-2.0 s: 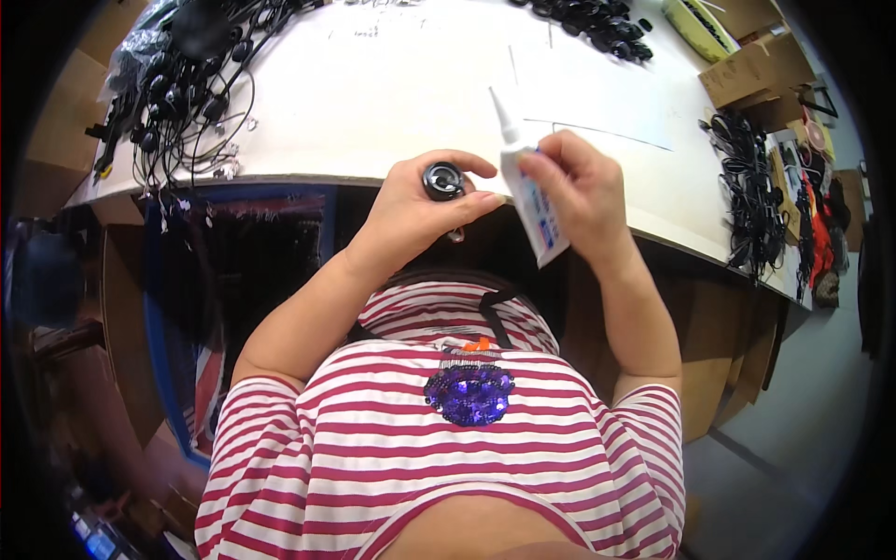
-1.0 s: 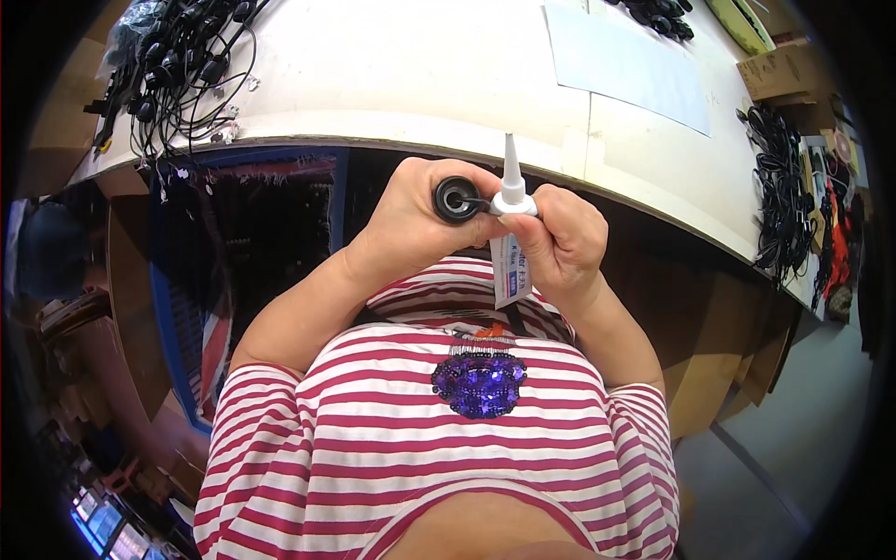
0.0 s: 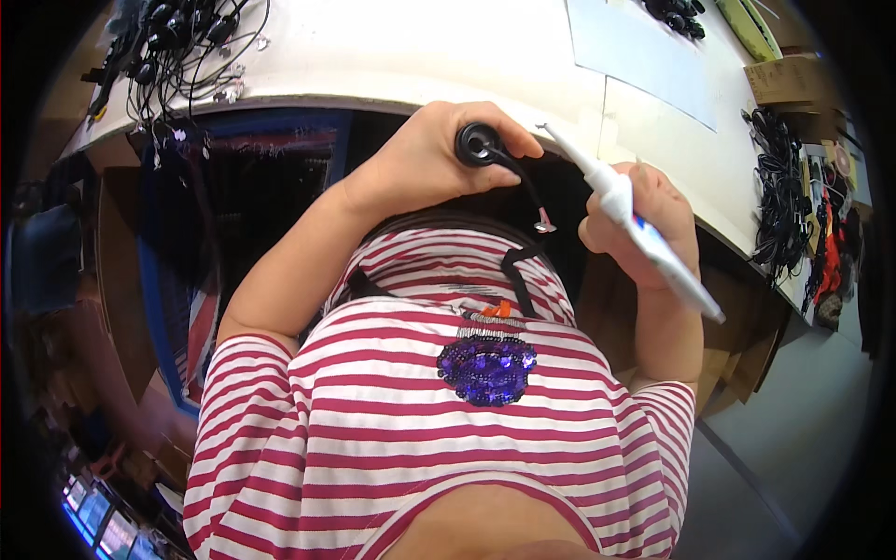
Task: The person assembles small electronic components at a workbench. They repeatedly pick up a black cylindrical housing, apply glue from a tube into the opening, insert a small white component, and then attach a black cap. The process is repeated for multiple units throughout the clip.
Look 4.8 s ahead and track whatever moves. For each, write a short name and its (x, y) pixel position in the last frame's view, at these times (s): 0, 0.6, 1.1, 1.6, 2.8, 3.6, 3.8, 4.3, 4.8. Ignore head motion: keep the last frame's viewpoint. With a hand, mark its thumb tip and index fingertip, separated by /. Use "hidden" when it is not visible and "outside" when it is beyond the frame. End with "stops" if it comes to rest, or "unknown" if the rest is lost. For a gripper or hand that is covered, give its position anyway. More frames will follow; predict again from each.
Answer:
black gooseneck lamp with cylindrical head: (477, 144) (470, 177) (466, 167) (520, 132) (504, 118) (320, 98) (345, 72) (450, 69) (471, 75)
white glue tube: (644, 235) (601, 253) (593, 269) (634, 101) (640, 90) stops
small clear lens: hidden hidden hidden hidden hidden outside outside (455, 51) (473, 71)
left hand: (514, 185)/(526, 158) (483, 207)/(509, 192) (501, 205)/(510, 182) (544, 170)/(555, 135) (562, 145)/(565, 72) (290, 132)/(365, 43) (334, 91)/(392, 52) (451, 95)/(469, 85) (474, 98)/(491, 90)
right hand: (627, 162)/(604, 208) (558, 174)/(555, 230) (552, 202)/(547, 247) (641, 55)/(649, 68) (459, 198)/(455, 190) outside outside (473, 67)/(459, 35) outside

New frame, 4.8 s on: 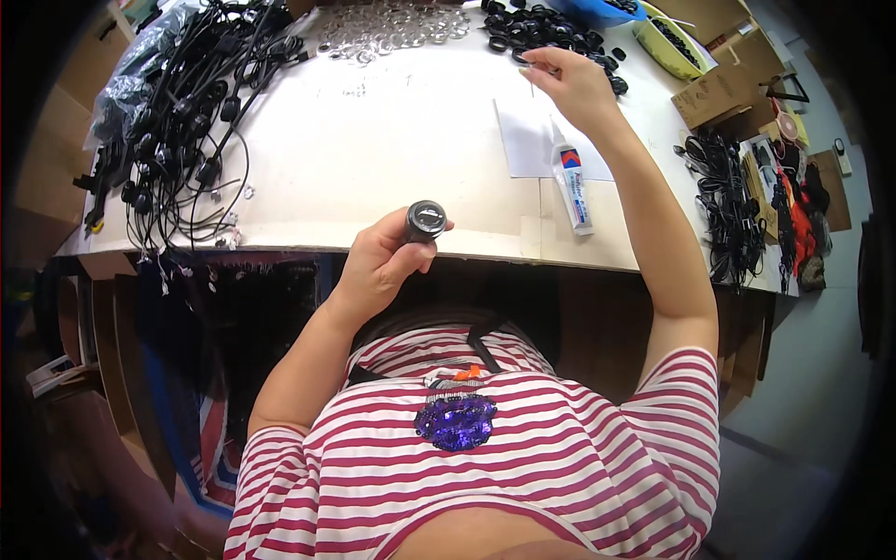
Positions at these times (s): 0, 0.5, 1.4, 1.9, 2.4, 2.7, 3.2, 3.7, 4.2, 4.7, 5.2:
black gooseneck lamp with cylindrical head: (426, 220) (389, 217) (410, 232) (457, 257) (475, 269) (477, 267) (439, 240) (330, 194) (821, 254) hidden hidden
small clear lens: (427, 216) (389, 212) (413, 226) hidden hidden hidden hidden hidden hidden hidden hidden
black ring cap: (522, 60) (431, 106) (451, 151) (465, 258) (494, 264) (492, 263) hidden hidden hidden hidden hidden
left hand: (431, 243)/(444, 226) (397, 232)/(407, 215) (418, 255)/(427, 231) (460, 282)/(465, 267) (475, 287)/(478, 271) (478, 293)/(477, 273) (433, 260)/(438, 246) (314, 223)/(372, 184) (389, 171)/(402, 138) (397, 174)/(410, 147) (399, 183)/(414, 155)
right hand: (523, 76)/(524, 62) (430, 101)/(436, 109) (461, 180)/(448, 146) (482, 266)/(454, 237) (488, 299)/(488, 250) (487, 300)/(502, 255) (456, 282)/(490, 251) (449, 322)/(455, 278) (855, 219)/(840, 211) (832, 144)/(821, 139) (703, 179)/(717, 170)

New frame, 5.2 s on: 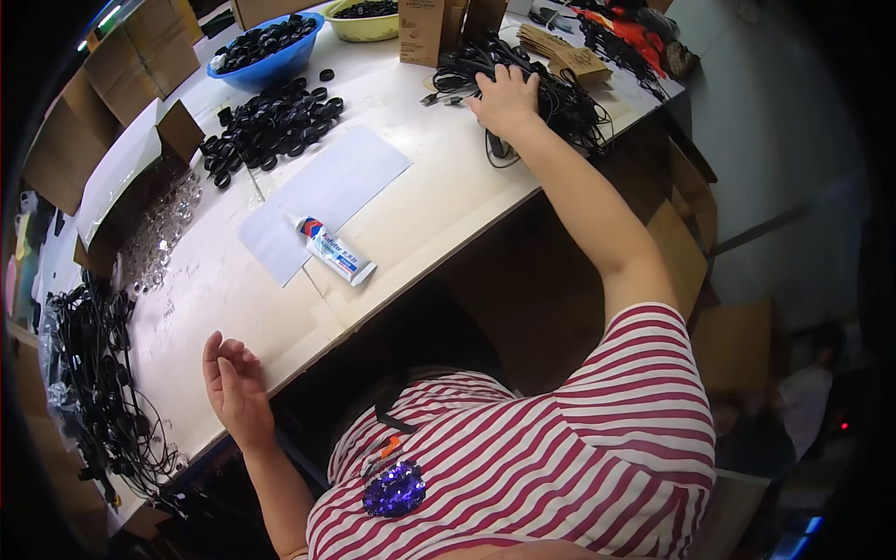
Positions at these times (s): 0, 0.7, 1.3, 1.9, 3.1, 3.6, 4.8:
black gooseneck lamp with cylindrical head: hidden hidden hidden hidden (185, 375) (221, 393) (299, 411)
left hand: (220, 361)/(218, 332) (253, 341)/(249, 318) (80, 405)/(71, 405) (62, 393)/(67, 391) (188, 498)/(175, 452) (196, 440)/(193, 390) (323, 410)/(299, 385)
right hand: (481, 97)/(488, 76) (417, 114)/(403, 100) (181, 385)/(179, 385) (192, 370)/(192, 371) (302, 414)/(308, 414) (354, 402)/(346, 390) (312, 408)/(291, 395)

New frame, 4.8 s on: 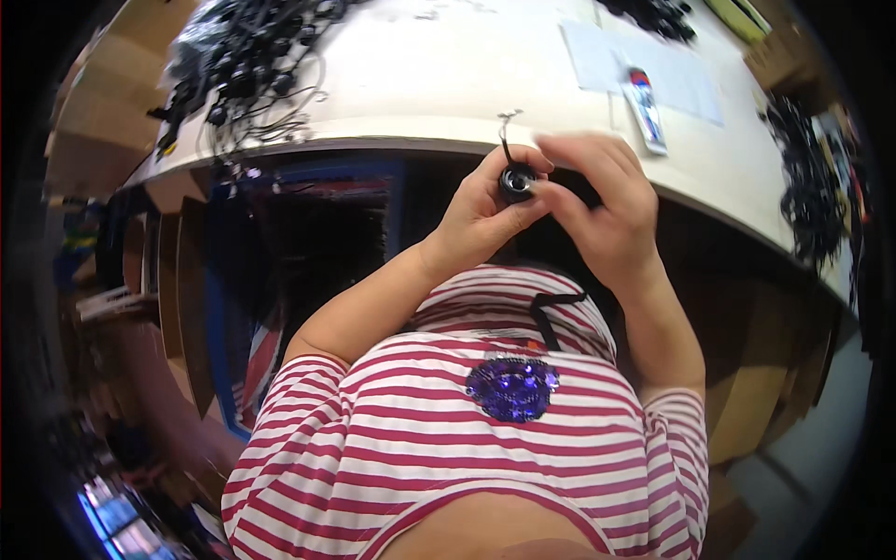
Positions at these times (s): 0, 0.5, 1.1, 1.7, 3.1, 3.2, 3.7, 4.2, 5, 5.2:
black gooseneck lamp with cylindrical head: (517, 182) hidden hidden (558, 233) (556, 238) (551, 234) (559, 239) (562, 240) (566, 229) (560, 230)
left hand: (544, 202)/(543, 162) (481, 180)/(482, 160) (495, 188)/(484, 185) (506, 206)/(495, 204) (505, 196)/(501, 191) (501, 199)/(496, 192) (508, 201)/(503, 195) (509, 192)/(505, 187) (515, 199)/(513, 198) (514, 192)/(517, 194)
right hand: (544, 188)/(547, 157) (511, 197)/(516, 192) (525, 215)/(527, 206) (542, 201)/(533, 211) (533, 202)/(527, 211) (527, 204)/(521, 212) (537, 208)/(530, 216) (540, 210)/(527, 217) (543, 196)/(534, 203) (541, 194)/(528, 197)

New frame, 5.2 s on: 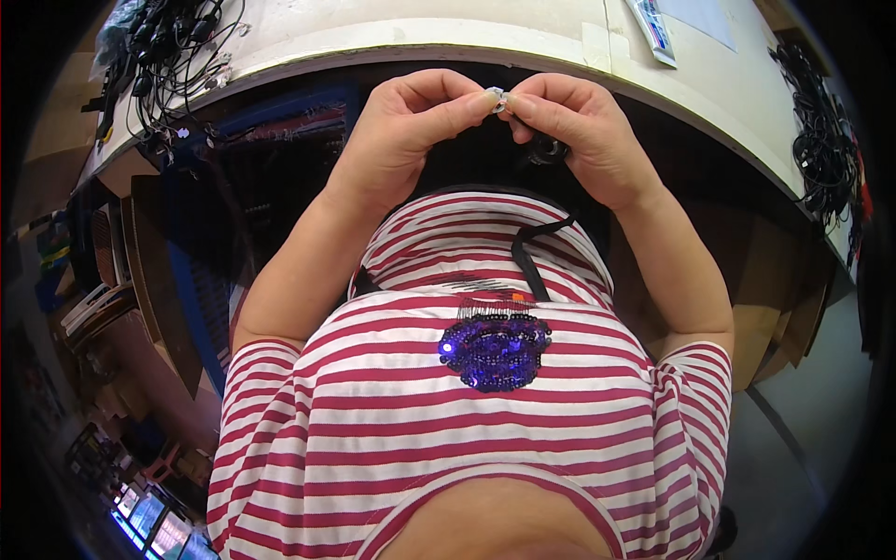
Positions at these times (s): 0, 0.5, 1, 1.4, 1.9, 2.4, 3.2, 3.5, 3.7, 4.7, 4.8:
white glue tube: (650, 24) (650, 24) (650, 24) (650, 24) (650, 24) (650, 24) (650, 24) (646, 24) (620, 88) (546, 142) (545, 142)
black gooseneck lamp with cylindrical head: (547, 147) (556, 127) (558, 124) (553, 134) (520, 124) (534, 125) (466, 81) (474, 72) (472, 72) (483, 105) (482, 106)
left hand: (481, 101)/(487, 104) (487, 100)/(493, 101) (487, 114)/(482, 120) (493, 93)/(494, 102) (480, 79)/(486, 95) (485, 89)/(489, 102) (517, 100)/(504, 96) (534, 96)/(523, 88) (538, 93)/(533, 74) (546, 129)/(542, 109) (547, 129)/(541, 108)
right hand: (519, 102)/(502, 106) (515, 112)/(513, 96) (520, 124)/(511, 108) (519, 115)/(523, 93) (516, 107)/(506, 91) (514, 103)/(509, 84) (631, 28)/(635, 12) outside (608, 30)/(613, 51) (538, 113)/(563, 132) (537, 113)/(564, 133)

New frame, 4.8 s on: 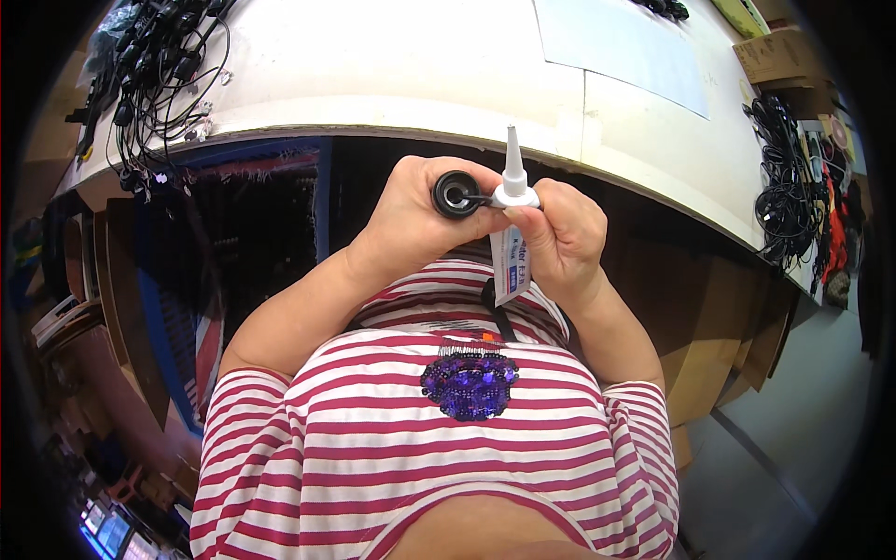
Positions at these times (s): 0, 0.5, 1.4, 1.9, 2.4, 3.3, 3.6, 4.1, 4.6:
white glue tube: (511, 232) (510, 232) (602, 272) (585, 283) (611, 216) (621, 81) stops
black gooseneck lamp with cylindrical head: (455, 195) (455, 192) (461, 194) (461, 203) (466, 177) (467, 117) (477, 131) (471, 140) (275, 125)
left hand: (514, 222)/(510, 198) (508, 221)/(508, 199) (495, 236)/(509, 209) (492, 240)/(507, 213) (508, 223)/(521, 164) (501, 149)/(508, 81) (512, 176)/(521, 96) (501, 189)/(509, 93) (281, 174)/(316, 63)
right hand: (506, 207)/(529, 222) (502, 206)/(527, 220) (570, 194)/(565, 252) (542, 204)/(531, 254) (614, 135)/(587, 164) (446, 231)/(437, 199) (458, 214)/(447, 209) (452, 225)/(453, 219) outside

